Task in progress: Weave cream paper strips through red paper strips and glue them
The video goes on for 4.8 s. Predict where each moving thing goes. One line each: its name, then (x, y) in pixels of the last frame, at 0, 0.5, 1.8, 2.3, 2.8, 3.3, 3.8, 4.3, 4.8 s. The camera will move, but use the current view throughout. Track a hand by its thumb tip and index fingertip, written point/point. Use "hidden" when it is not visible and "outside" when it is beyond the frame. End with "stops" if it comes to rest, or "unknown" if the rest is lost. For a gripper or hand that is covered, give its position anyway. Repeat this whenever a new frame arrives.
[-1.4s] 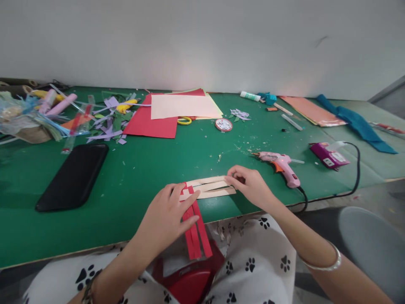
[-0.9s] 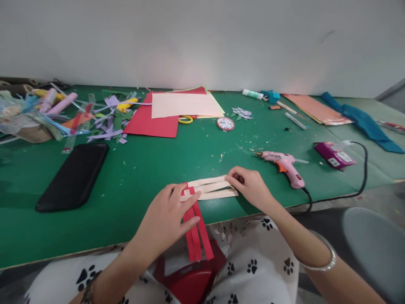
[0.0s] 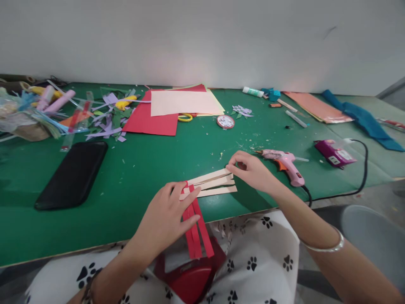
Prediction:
left hand: (195, 213)/(198, 189) (196, 212)/(195, 186) (197, 211)/(193, 187) (191, 185)/(193, 176) (192, 185)/(195, 184) stops
right hand: (227, 166)/(230, 172) (227, 168)/(232, 175) (228, 179)/(233, 186) (210, 179)/(219, 179) (212, 187)/(214, 189) (220, 185)/(223, 188) (224, 180)/(226, 170) (225, 178)/(224, 170) (231, 177)/(230, 171)

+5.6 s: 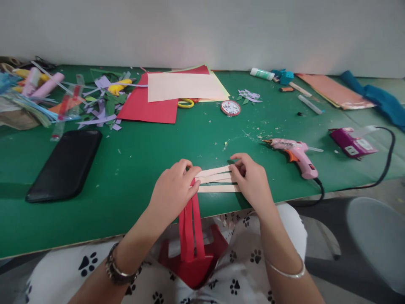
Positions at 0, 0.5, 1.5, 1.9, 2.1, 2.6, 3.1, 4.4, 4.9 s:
woven red and cream paper strips: (198, 191) (197, 191) (198, 190) (188, 184) (174, 179) (152, 176) (128, 168) (166, 199) (167, 195)
left hand: (194, 179)/(197, 175) (194, 179)/(195, 176) (193, 179)/(193, 176) (179, 172)/(182, 159) (167, 168)/(171, 161) (143, 162)/(148, 164) (117, 158)/(125, 163) (171, 188)/(168, 189) (171, 179)/(169, 188)
right hand: (233, 166)/(229, 161) (232, 166)/(228, 162) (236, 160)/(229, 154) (231, 139)/(228, 132) (240, 125)/(242, 120) (351, 103)/(361, 107) outside (183, 183)/(183, 191) (187, 182)/(189, 191)

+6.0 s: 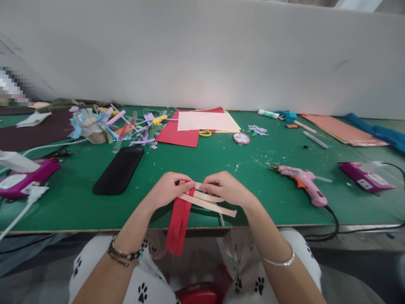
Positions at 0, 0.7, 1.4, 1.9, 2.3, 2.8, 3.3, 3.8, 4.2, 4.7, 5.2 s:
woven red and cream paper strips: (190, 199) (182, 192) (183, 196) (189, 198) (188, 196) (187, 205) (191, 201) (196, 193) (198, 191) (193, 188) (193, 188)
left hand: (196, 183)/(191, 194) (183, 176)/(180, 183) (188, 179)/(187, 184) (194, 181)/(189, 194) (193, 180)/(188, 191) (201, 184)/(193, 197) (197, 182)/(187, 196) (193, 183)/(192, 185) (190, 178)/(191, 181) (183, 178)/(184, 179) (182, 182)/(184, 181)
right hand: (198, 186)/(211, 197) (208, 179)/(212, 189) (212, 179)/(213, 188) (214, 174)/(216, 182) (216, 172)/(218, 180) (212, 177)/(215, 185) (220, 174)/(221, 182) (228, 169)/(223, 172) (226, 166)/(225, 172) (262, 160)/(257, 158) (362, 167)/(358, 165)

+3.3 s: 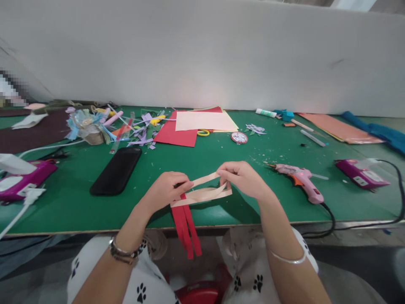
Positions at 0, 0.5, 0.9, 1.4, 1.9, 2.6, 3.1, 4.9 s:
woven red and cream paper strips: (189, 200) (194, 192) (195, 191) (191, 187) (191, 188) (190, 189) (187, 190) (197, 188)
left hand: (194, 181)/(185, 195) (191, 182)/(190, 184) (188, 178)/(189, 180) (181, 178)/(182, 179) (180, 181)/(182, 181) (183, 177)/(185, 173) (194, 174)/(195, 177) (79, 150)/(79, 157)
right hand: (218, 173)/(218, 181) (226, 168)/(220, 171) (223, 165)/(223, 171) (259, 159)/(254, 156) (356, 164)/(353, 162) (212, 172)/(210, 170) (201, 172)/(194, 166) (207, 185)/(204, 184)

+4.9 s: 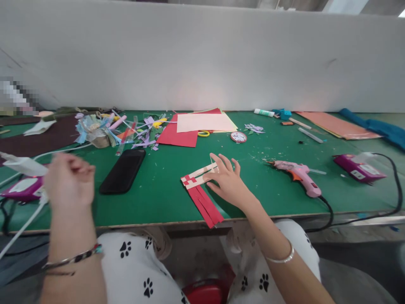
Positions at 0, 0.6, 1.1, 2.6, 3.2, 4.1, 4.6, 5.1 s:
left hand: (91, 151)/(91, 157) (194, 186)/(196, 179) (193, 188)/(195, 182) (198, 181)/(196, 186) (198, 184)/(196, 190) (197, 179)/(197, 190) (198, 179)/(196, 192) (200, 179)/(200, 190)
right hand: (209, 182)/(206, 182) (215, 172)/(209, 173) (213, 178)/(214, 166) (201, 183)/(196, 185) (203, 182)/(197, 185) (205, 180)/(198, 183) (203, 183)/(197, 182) (202, 183)/(195, 181)

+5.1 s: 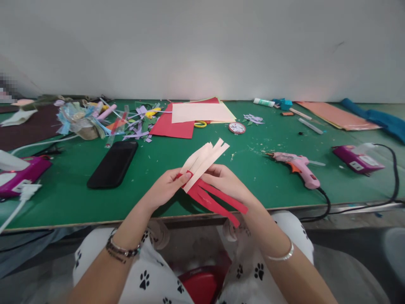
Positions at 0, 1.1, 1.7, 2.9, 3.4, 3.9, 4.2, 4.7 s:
pink hot glue gun: (298, 164) (298, 164) (298, 164) (298, 164) (294, 158) (287, 149) (280, 142) (266, 145)
left hand: (195, 173)/(195, 184) (192, 178)/(190, 183) (195, 181)/(193, 188) (194, 182)/(195, 185) (194, 183)/(196, 190) (202, 183)/(201, 182) (197, 182)/(196, 185) (194, 189)/(193, 195)
right hand: (198, 176)/(190, 174) (195, 177)/(189, 178) (195, 177)/(196, 181) (297, 159)/(300, 165) (297, 165)/(293, 167) (288, 161)/(288, 155) (281, 157)/(282, 149) (269, 159)/(269, 151)

